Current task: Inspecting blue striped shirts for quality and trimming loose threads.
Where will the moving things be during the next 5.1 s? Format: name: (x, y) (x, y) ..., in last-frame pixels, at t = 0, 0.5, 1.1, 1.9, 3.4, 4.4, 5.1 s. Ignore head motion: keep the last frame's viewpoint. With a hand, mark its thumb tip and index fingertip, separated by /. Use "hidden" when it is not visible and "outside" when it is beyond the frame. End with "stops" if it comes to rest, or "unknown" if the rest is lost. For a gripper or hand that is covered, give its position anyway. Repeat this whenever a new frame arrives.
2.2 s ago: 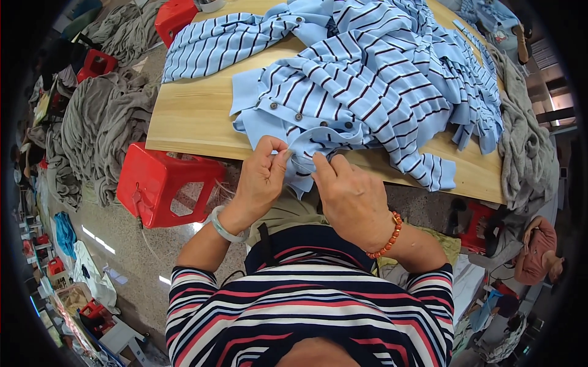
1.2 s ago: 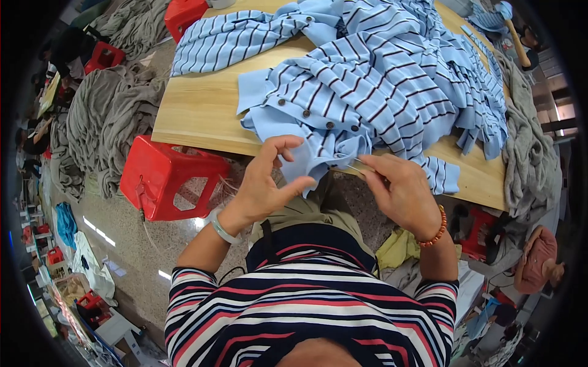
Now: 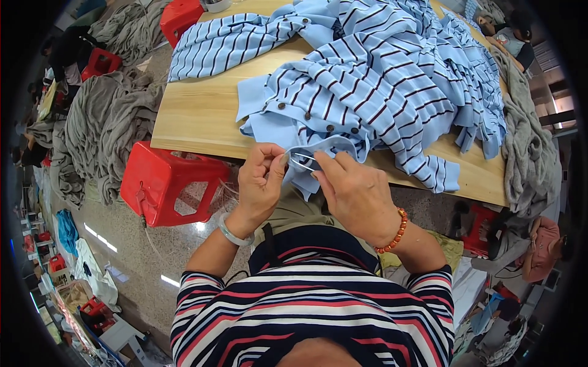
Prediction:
blue striped shirt: (351, 103) (359, 106) (364, 75) (390, 45) (408, 46) stops
blue striped shirt: hidden hidden (319, 134) (349, 119) (357, 139) (355, 130) (366, 128)
left hand: (285, 157)/(284, 153) (271, 159)/(271, 155) (279, 51)/(281, 49) (288, 100)/(286, 89) (384, 207)/(381, 167) (320, 207)/(327, 188) (370, 117)/(369, 119)
right hand: (320, 176)/(320, 158) (308, 173)/(309, 158) (375, 111)/(379, 89) (413, 49)/(417, 43) (364, 105)/(372, 94) (402, 138)/(404, 142) (407, 148)/(407, 149)

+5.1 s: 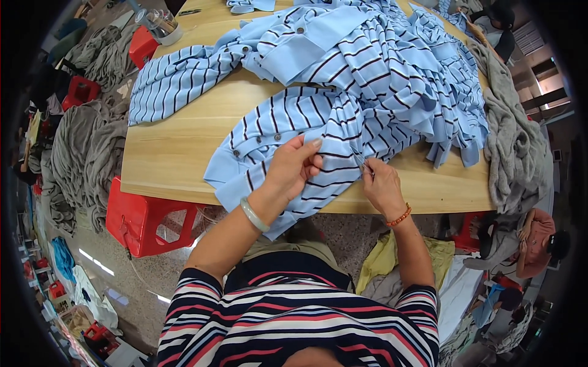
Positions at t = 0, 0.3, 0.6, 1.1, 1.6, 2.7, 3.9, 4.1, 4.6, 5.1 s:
metal thread snips: hidden (367, 162) hidden hidden hidden (348, 152) (349, 154) (372, 162) (350, 169) (329, 175)
blue striped shirt: (322, 151) (322, 145) (322, 150) (322, 156) (332, 149) (332, 142) (332, 144) (330, 148) stops
left hand: (317, 144)/(318, 145) (322, 159)/(325, 153) (328, 159)/(330, 149) (344, 183)/(347, 170) (311, 156)/(315, 148) (327, 151)/(327, 149) (324, 157)/(323, 155) (321, 171)/(321, 165) (314, 174)/(312, 172) (305, 171)/(309, 172)
right hand: (368, 168)/(369, 169) (370, 171)/(373, 159) (343, 133)/(352, 119) (347, 136)/(366, 127) (374, 143)/(377, 156) (360, 159)/(357, 143) (357, 157)/(354, 146) (377, 168)/(374, 156) (339, 176)/(340, 164) (340, 185)/(341, 173)

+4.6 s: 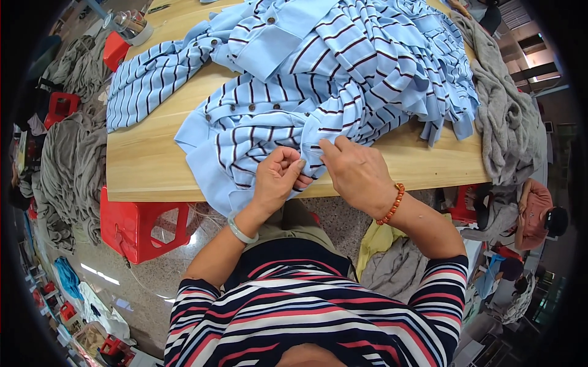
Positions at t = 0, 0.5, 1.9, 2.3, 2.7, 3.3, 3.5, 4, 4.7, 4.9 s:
metal thread snips: (339, 152) (317, 160) (315, 180) (303, 181) (311, 191) (324, 205) (302, 204) (278, 202) (292, 210) (307, 220)
blue striped shirt: (312, 128) (314, 131) (310, 130) (309, 130) (310, 131) (305, 131) (301, 132) (302, 134) (300, 137) (293, 137)
left hand: (301, 160)/(299, 158) (292, 157)/(295, 158) (288, 173)/(292, 171) (287, 173)/(290, 173) (284, 174)/(285, 173) (277, 189)/(270, 180) (264, 193)/(267, 190) (257, 197)/(261, 194) (255, 213)/(257, 210) (239, 208)/(247, 206)
right hand: (327, 160)/(327, 148) (330, 169)/(329, 157) (325, 191)/(323, 175) (318, 198)/(313, 177) (301, 192)/(302, 177) (335, 214)/(336, 201) (318, 214)/(316, 200) (287, 212)/(285, 195) (308, 214)/(307, 202) (323, 228)/(321, 211)

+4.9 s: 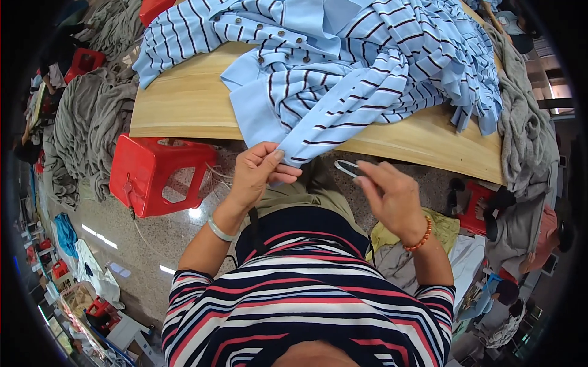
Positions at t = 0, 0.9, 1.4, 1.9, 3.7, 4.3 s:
metal thread snips: (348, 169) (316, 174) hidden hidden hidden (372, 109)
blue striped shirt: (335, 99) (342, 105) (370, 86) (413, 48) (396, 30) (396, 30)
blue striped shirt: hidden hidden (261, 57) (360, 99) (338, 101) (340, 105)
left hand: (278, 150)/(286, 151) (280, 161)/(281, 158) (346, 137)/(363, 121) (317, 108)/(314, 79) (341, 92)/(337, 84) (336, 101)/(335, 93)
right hand: (363, 179)/(364, 162) (323, 175)/(324, 163) (380, 96)/(391, 68) (412, 14)/(413, 24) (347, 87)/(351, 88) (383, 115)/(382, 106)

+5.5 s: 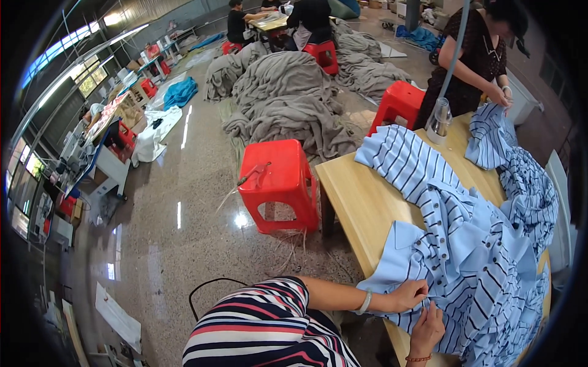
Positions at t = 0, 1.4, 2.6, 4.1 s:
metal thread snips: hidden (406, 329) (407, 299) (395, 335)
blue striped shirt: (432, 303) (418, 303) (421, 297) (416, 301)
left hand: (424, 296)/(423, 293) (398, 295)/(399, 295) (398, 289)/(399, 287) (381, 299)/(381, 300)
right hand: (428, 310)/(433, 304) (406, 336)/(413, 330) (404, 307)/(410, 303) (397, 344)/(403, 339)

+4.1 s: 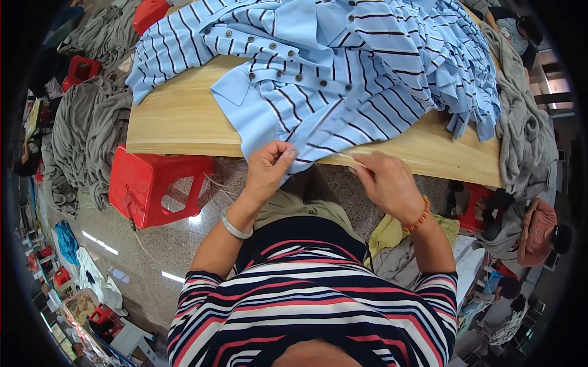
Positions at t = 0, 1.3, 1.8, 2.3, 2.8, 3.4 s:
metal thread snips: (349, 161) (305, 155) (371, 182) (296, 175) (291, 174) hidden
left hand: (294, 152)/(297, 152) (293, 161)/(290, 155) (275, 161)/(273, 161) (276, 164)/(276, 163) (274, 166)/(274, 165) (269, 169)/(268, 168)
right hand: (362, 166)/(361, 155) (314, 157)/(312, 147) (377, 192)/(377, 180) (310, 185)/(309, 169) (301, 182)/(302, 166) (285, 178)/(288, 166)

